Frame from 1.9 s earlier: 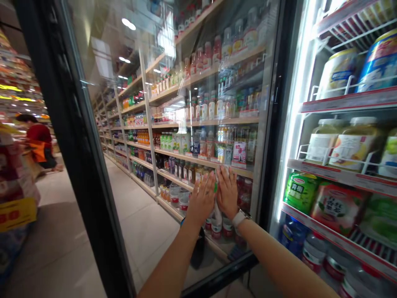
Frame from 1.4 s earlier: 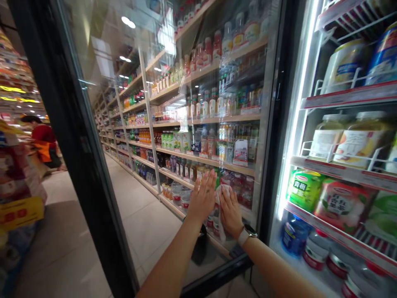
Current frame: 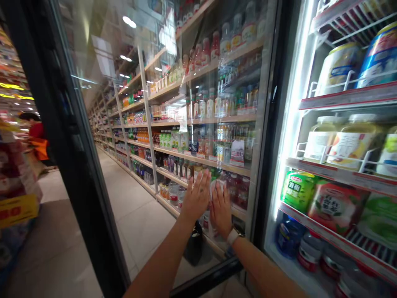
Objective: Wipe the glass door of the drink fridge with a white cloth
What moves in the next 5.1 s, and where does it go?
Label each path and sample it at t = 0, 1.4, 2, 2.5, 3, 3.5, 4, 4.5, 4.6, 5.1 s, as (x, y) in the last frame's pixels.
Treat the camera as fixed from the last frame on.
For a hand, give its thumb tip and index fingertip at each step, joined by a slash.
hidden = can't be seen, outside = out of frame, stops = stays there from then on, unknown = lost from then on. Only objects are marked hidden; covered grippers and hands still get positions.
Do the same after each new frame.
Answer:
white cloth: (216, 199) (216, 184) (218, 208) (220, 181) (219, 202) (217, 194) (217, 184) (217, 207) (218, 200) (219, 199)
right hand: (213, 202)/(213, 188) (217, 180)/(216, 164) (217, 209)/(213, 197) (220, 179)/(221, 163) (218, 200)/(216, 185) (214, 197)/(214, 182) (216, 180)/(216, 164) (217, 206)/(212, 191) (216, 200)/(213, 184) (216, 200)/(215, 185)

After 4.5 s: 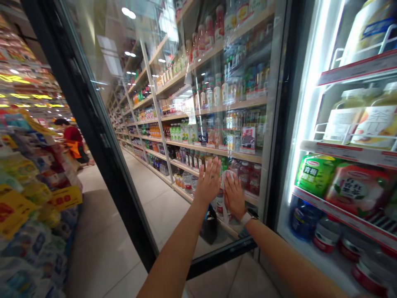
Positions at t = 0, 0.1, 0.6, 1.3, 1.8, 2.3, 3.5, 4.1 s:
white cloth: (228, 191) (228, 185) (229, 184) (227, 170) (227, 188) (210, 172) (205, 185) (206, 202)
left hand: (219, 178)/(220, 163) (219, 178)/(220, 163) (220, 178)/(220, 163) (219, 178)/(220, 163) (219, 179)/(220, 163) (195, 181)/(189, 164) (196, 186)/(189, 168) (196, 185)/(189, 168)
right hand: (227, 191)/(222, 177) (227, 185)/(222, 171) (227, 185)/(224, 171) (226, 167)/(227, 152) (226, 187)/(223, 174) (207, 174)/(200, 160) (204, 186)/(195, 173) (204, 199)/(196, 187)

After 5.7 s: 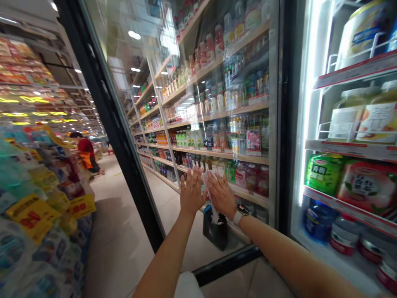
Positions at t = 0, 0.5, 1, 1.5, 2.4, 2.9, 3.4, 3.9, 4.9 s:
white cloth: (212, 192) (213, 178) (210, 194) (213, 190) (215, 193) (216, 175) (211, 168) (214, 194) (213, 183)
left hand: (207, 187)/(200, 171) (207, 186)/(200, 171) (208, 187)/(200, 171) (212, 200)/(211, 179) (216, 196)/(216, 183) (216, 176)/(217, 162) (211, 167)/(207, 151) (214, 195)/(216, 182) (210, 181)/(211, 167)
right hand: (211, 192)/(204, 180) (213, 181)/(204, 168) (211, 195)/(203, 180) (215, 188)/(215, 169) (220, 173)/(218, 158) stops

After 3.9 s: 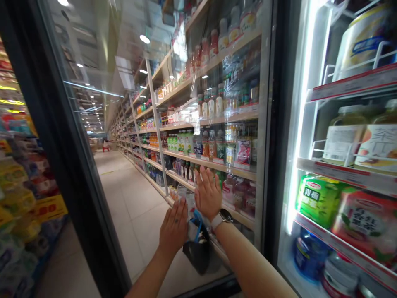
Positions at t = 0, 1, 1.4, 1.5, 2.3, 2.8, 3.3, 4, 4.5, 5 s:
white cloth: (184, 216) (182, 203) (175, 193) (175, 209) (183, 210) (180, 180) (182, 222) (185, 206) (152, 189) (139, 233)
left hand: (185, 216)/(187, 201) (181, 200)/(181, 183) (177, 194)/(172, 178) (177, 207)/(175, 194) (182, 210)/(183, 195) (180, 183)/(179, 164) (183, 221)/(189, 207) (185, 207)/(187, 192) (155, 185)/(149, 165) (144, 228)/(134, 216)

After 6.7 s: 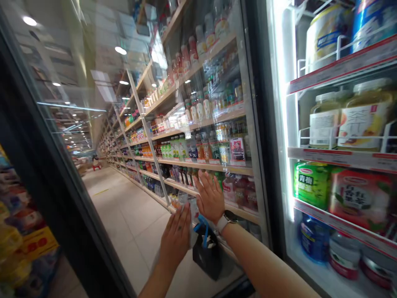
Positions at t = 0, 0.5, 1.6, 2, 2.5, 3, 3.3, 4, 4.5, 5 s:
white cloth: (185, 222) (188, 202) (201, 198) (212, 209) (206, 191) (208, 181) (209, 187) (211, 180) (212, 205) (217, 176)
left hand: (183, 222)/(190, 206) (190, 200)/(192, 184) (211, 185)/(218, 169) (213, 204)/(222, 190) (214, 184)/(223, 169) (206, 179)/(213, 162) (211, 179)/(219, 164) (209, 179)/(215, 162) (217, 201)/(226, 186) (216, 170)/(221, 153)
right hand: (198, 194)/(193, 177) (199, 194)/(193, 178) (227, 178)/(228, 161) stops

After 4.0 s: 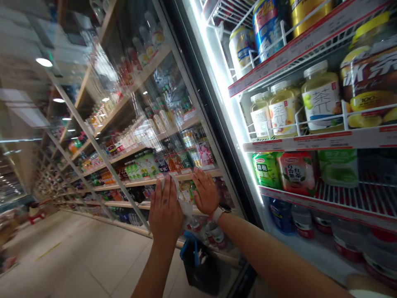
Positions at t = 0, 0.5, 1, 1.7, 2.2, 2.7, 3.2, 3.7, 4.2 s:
white cloth: (174, 204) (183, 231) (180, 197) (179, 227) (179, 242) (174, 207) (183, 257) (169, 209) (186, 254)
left hand: (174, 201)/(174, 182) (189, 222)/(194, 203) (180, 189)/(178, 171) (183, 216)/(184, 198) (188, 220)/(192, 199) (177, 196)/(176, 175) (194, 234)/(199, 214) (172, 200)/(171, 178) (191, 238)/(199, 216)

